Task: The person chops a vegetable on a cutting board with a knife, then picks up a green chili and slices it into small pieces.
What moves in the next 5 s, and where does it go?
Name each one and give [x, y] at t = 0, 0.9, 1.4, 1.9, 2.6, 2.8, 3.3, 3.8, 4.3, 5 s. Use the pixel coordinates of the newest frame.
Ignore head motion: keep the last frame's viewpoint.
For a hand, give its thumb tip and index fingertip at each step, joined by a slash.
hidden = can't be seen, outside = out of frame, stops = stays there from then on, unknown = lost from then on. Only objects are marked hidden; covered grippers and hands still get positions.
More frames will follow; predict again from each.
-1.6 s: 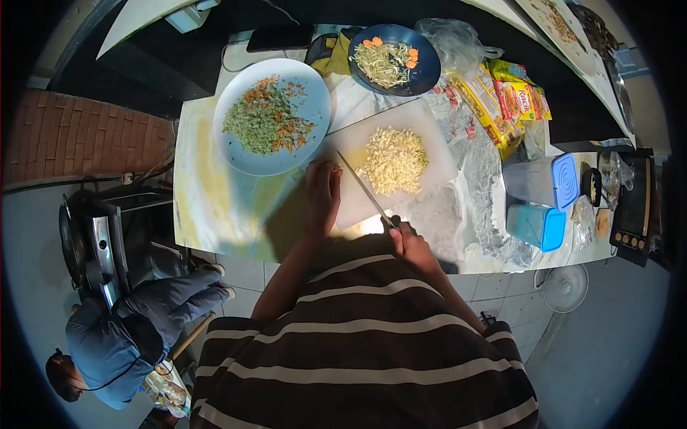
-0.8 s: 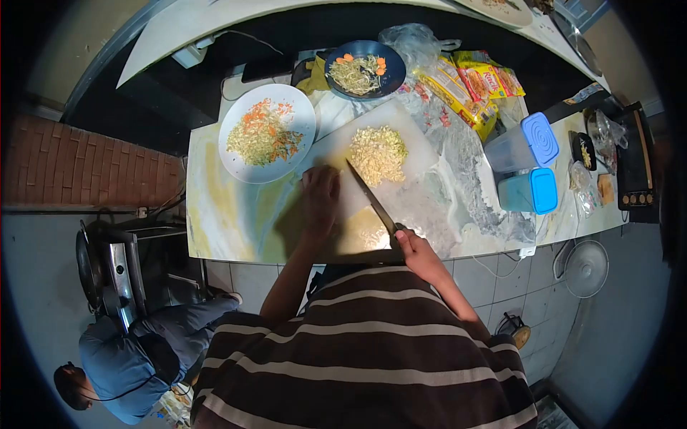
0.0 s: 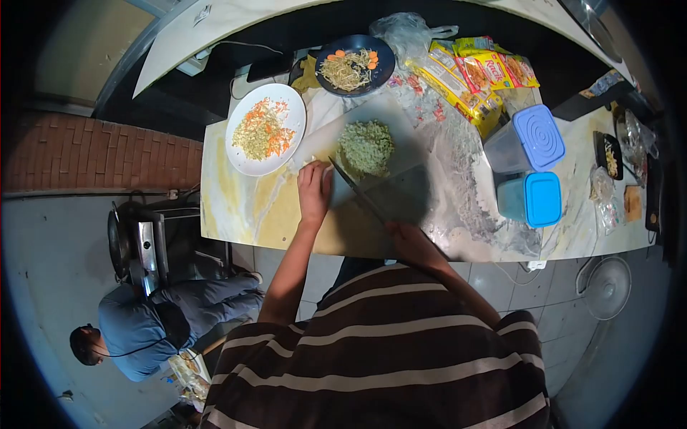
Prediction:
kitchen knife with dark handle: [364, 197] [354, 190] [349, 188] [349, 191] [351, 187] [348, 189] [347, 187] [351, 192] [351, 191] [346, 189]
right hand: [389, 220]/[391, 225] [367, 218]/[373, 221] [366, 214]/[373, 219] [366, 216]/[372, 220] [366, 217]/[375, 220] [363, 217]/[373, 219] [362, 213]/[372, 212] [365, 221]/[374, 221] [365, 219]/[376, 221] [361, 218]/[369, 225]

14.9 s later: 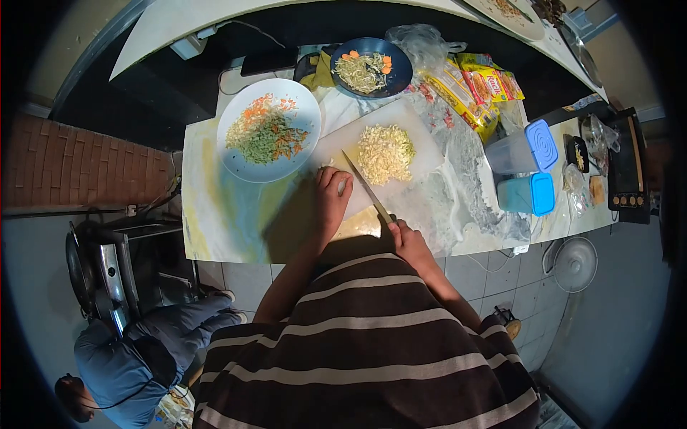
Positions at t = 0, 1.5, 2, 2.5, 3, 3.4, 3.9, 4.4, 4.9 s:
kitchen knife with dark handle: [369, 192] [375, 191] [365, 194] [359, 197] [351, 196] [350, 202] [360, 194] [368, 188] [367, 193]
pale vegetable strips: [350, 177] [331, 168] [339, 174] stops
left hand: [350, 178]/[348, 176] [332, 170]/[329, 160] [339, 176]/[339, 173] [335, 175]/[333, 173] [330, 176]/[330, 172] [330, 177]/[330, 175] [334, 169]/[336, 164] [341, 178]/[335, 172] [331, 171]/[330, 166]
right hand: [391, 221]/[394, 226] [395, 222]/[397, 227] [386, 222]/[391, 227] [379, 225]/[386, 229] [365, 231]/[370, 241] [362, 239]/[367, 248] [379, 229]/[383, 237] [392, 218]/[393, 220] [389, 223]/[390, 226]

